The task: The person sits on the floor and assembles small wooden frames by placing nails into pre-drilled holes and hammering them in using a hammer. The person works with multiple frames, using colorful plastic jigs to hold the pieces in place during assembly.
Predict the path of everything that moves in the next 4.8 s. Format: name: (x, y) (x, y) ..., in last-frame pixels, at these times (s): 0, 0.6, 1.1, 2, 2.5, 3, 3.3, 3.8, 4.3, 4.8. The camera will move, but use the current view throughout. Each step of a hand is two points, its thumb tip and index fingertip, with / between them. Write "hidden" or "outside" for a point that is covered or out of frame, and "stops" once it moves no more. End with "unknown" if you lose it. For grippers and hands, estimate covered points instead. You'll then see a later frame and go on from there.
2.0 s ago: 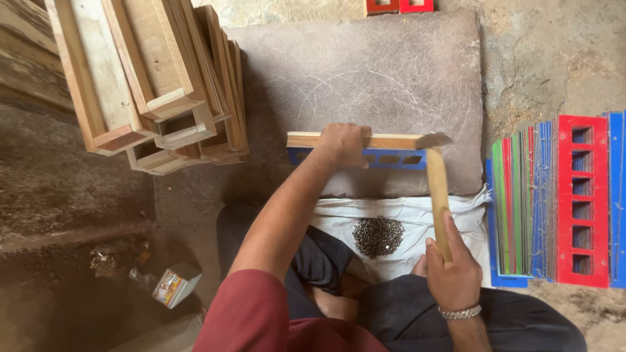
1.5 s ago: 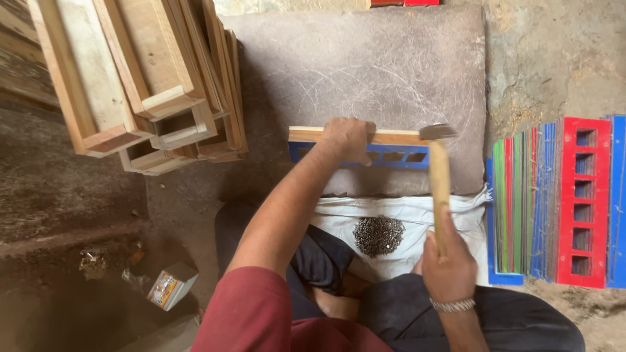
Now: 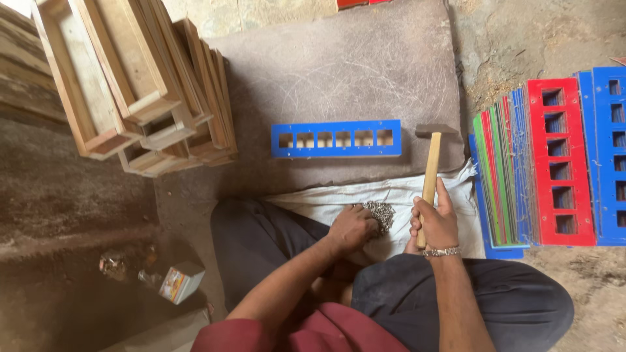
wooden-handled hammer: (430, 176) (431, 174) (434, 170) (421, 146) (413, 145) (409, 150) (417, 138) (412, 137) (424, 141) (434, 177)
wooden frame with blue six-hole top: (336, 139) (336, 139) (336, 139) (336, 139) (336, 139) (336, 139) (343, 133) (344, 128) (342, 129) (339, 125)
small metal nail: hidden (372, 173) (382, 117) (390, 113) (389, 113) (387, 116) hidden hidden hidden hidden
left hand: (370, 229)/(370, 227) (370, 172)/(365, 167) (380, 117)/(383, 113) (386, 116)/(389, 113) (385, 116)/(378, 91) (383, 116)/(374, 93) (378, 115)/(371, 85) (374, 112)/(370, 87) (373, 111)/(369, 88) (377, 230)/(378, 218)
right hand: (415, 199)/(438, 177) (417, 197)/(437, 176) (419, 193)/(439, 174) (408, 189)/(428, 164) (408, 186)/(421, 161) (408, 194)/(418, 167) (409, 183)/(424, 153) (413, 182)/(424, 159) (413, 183)/(429, 157) (420, 201)/(440, 180)

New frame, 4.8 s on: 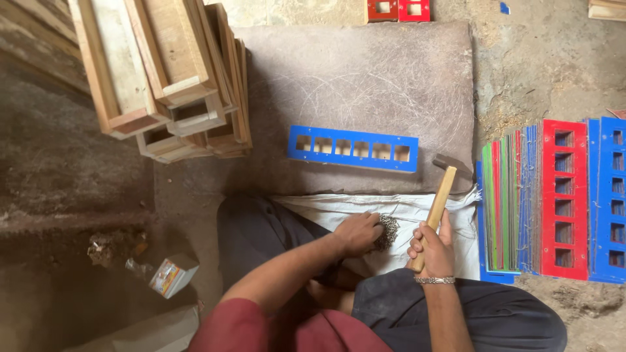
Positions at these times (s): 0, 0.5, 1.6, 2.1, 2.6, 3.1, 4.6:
wooden-handled hammer: (439, 203) (438, 202) (437, 185) (370, 166) (338, 136) stops
left hand: (374, 245)/(376, 233) (376, 249)/(378, 245) (307, 111)/(308, 107) (309, 113)/(309, 106) (308, 111)/(296, 85) (309, 110)/(290, 85) (306, 112)/(283, 84)
right hand: (423, 225)/(443, 207) (422, 224)/(441, 203) (417, 212)/(441, 192) (369, 210)/(382, 182) (342, 180)/(348, 152) stops

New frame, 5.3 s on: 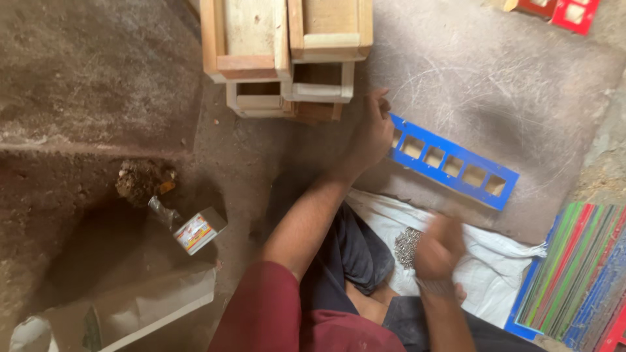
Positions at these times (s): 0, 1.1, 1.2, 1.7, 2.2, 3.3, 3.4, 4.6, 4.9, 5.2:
wooden-handled hammer: (462, 200) (465, 194) (490, 220) (526, 230) (525, 195) (512, 208) (514, 206) (479, 248) (479, 274) (486, 270)
wooden frame with blue six-hole top: (444, 160) (446, 162) (445, 171) (438, 143) (423, 140) outside outside outside stops
open wooden tray frame: (331, 20) (331, 20) (331, 20) (331, 20) (331, 20) (331, 20) (331, 20) outside (522, 27) (473, 194)
left hand: (384, 115)/(384, 89) (393, 123)/(394, 95) (412, 153)/(419, 117) (418, 217)/(419, 166) (459, 199)/(445, 161) outside outside (359, 27)/(338, 32) (444, 117)/(422, 113) (424, 222)/(424, 215)
right hand: (413, 209)/(433, 183) (437, 239)/(467, 216) (455, 263)/(490, 244) (503, 252)/(535, 234) (496, 222)/(529, 211) (484, 235)/(523, 227) (485, 233)/(524, 226) (459, 260)/(475, 249) (460, 277)/(464, 268) (468, 274)/(475, 266)

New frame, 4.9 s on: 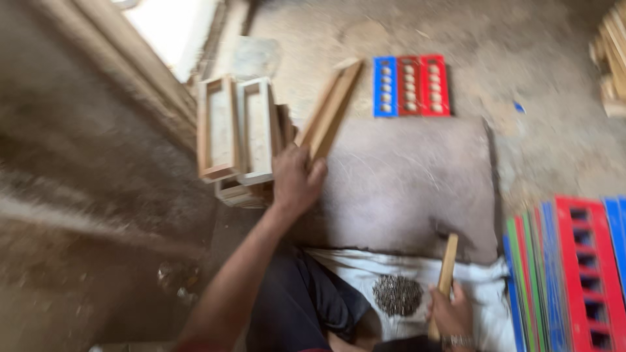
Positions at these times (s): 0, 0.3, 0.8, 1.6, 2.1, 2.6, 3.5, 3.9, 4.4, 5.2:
wooden-handled hammer: (445, 278) (441, 270) (436, 270) (451, 221) (455, 263) (389, 215) (458, 279) (460, 255) (453, 265) (500, 246)
open wooden tray frame: (325, 117) (383, 206) (374, 214) (365, 203) (372, 197) (409, 191) (408, 226) (447, 213) stops
red six-hole plate: (590, 274) (590, 274) (590, 274) (590, 274) (590, 274) (590, 274) (590, 274) (590, 274) (584, 280) (411, 201)
left hand: (317, 161)/(308, 163) (361, 235)/(358, 230) (361, 210)/(356, 205) (349, 208)/(353, 195) (333, 211)/(330, 190) (372, 210)/(363, 194) (362, 202)/(347, 188) (554, 279)/(592, 283) (564, 288)/(574, 282) (438, 217)/(426, 208)
right hand: (429, 284)/(436, 279) (428, 275)/(436, 270) (429, 270)/(425, 264) (426, 248)/(443, 223) (432, 291)/(458, 263) (385, 252)/(392, 223) (452, 275)/(481, 264) (440, 273)/(453, 268) (446, 275)/(473, 267) (480, 262)/(510, 263)

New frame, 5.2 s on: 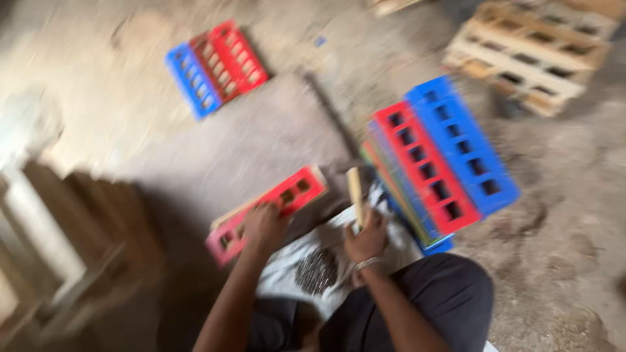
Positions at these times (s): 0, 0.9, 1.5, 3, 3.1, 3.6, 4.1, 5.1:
wooden-handled hammer: (357, 200) (353, 214) (353, 214) (353, 214) (353, 214) (335, 220) (340, 209) (340, 236)
open wooden tray frame: (264, 214) (268, 229) (261, 229) (253, 227) (255, 225) (253, 232) stops
red six-hole plate: (266, 216) (270, 232) (265, 232) (258, 225) (259, 223) (252, 229) stops
left hand: (292, 218)/(280, 216) (254, 231)/(242, 233) (234, 259)/(228, 259) (219, 261)/(215, 256) (221, 259)/(215, 253) (279, 307)/(284, 302) (300, 302)/(298, 300) (291, 282)/(291, 290)
right hand: (348, 228)/(367, 212) (321, 236)/(334, 203) (307, 237)/(319, 202) (299, 229)/(311, 184) (298, 228)/(310, 182) (315, 268)/(330, 222) (325, 255)/(348, 221) (329, 264)/(349, 240)

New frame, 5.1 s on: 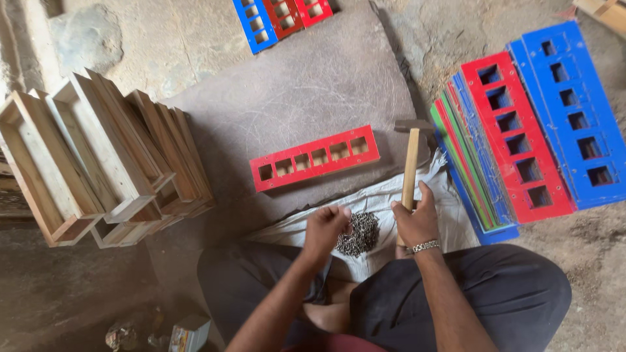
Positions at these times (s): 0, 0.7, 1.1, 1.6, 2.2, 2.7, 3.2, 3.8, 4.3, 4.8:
wooden-handled hammer: (410, 174) (417, 170) (419, 169) (425, 161) (397, 162) (400, 158) (403, 157) (423, 135) (427, 158) (434, 179)
open wooden tray frame: (315, 161) (315, 161) (315, 161) (315, 161) (315, 161) (315, 161) (315, 161) (323, 151) (325, 150) (323, 157)
red six-hole plate: (315, 158) (315, 158) (315, 158) (315, 158) (315, 158) (315, 158) (315, 158) (323, 150) (325, 148) (322, 155)
small metal nail: (347, 214) (361, 124) (363, 122) (364, 123) (364, 121) (364, 121) hidden hidden hidden hidden
left hand: (349, 210)/(348, 217) (359, 126)/(360, 120) (362, 124)/(363, 118) (364, 125)/(364, 120) (361, 123)/(351, 104) (361, 123)/(346, 108) (360, 126)/(341, 97) (351, 125)/(344, 100) (353, 128)/(346, 104) (286, 187)/(276, 137)
right hand: (394, 203)/(423, 182) (401, 195)/(421, 177) (402, 190)/(412, 174) (405, 194)/(428, 168) (393, 197)/(402, 167) (394, 193)/(401, 164) (394, 191)/(404, 162) (405, 179)/(414, 158) (404, 201)/(420, 175) (413, 206)/(435, 180)

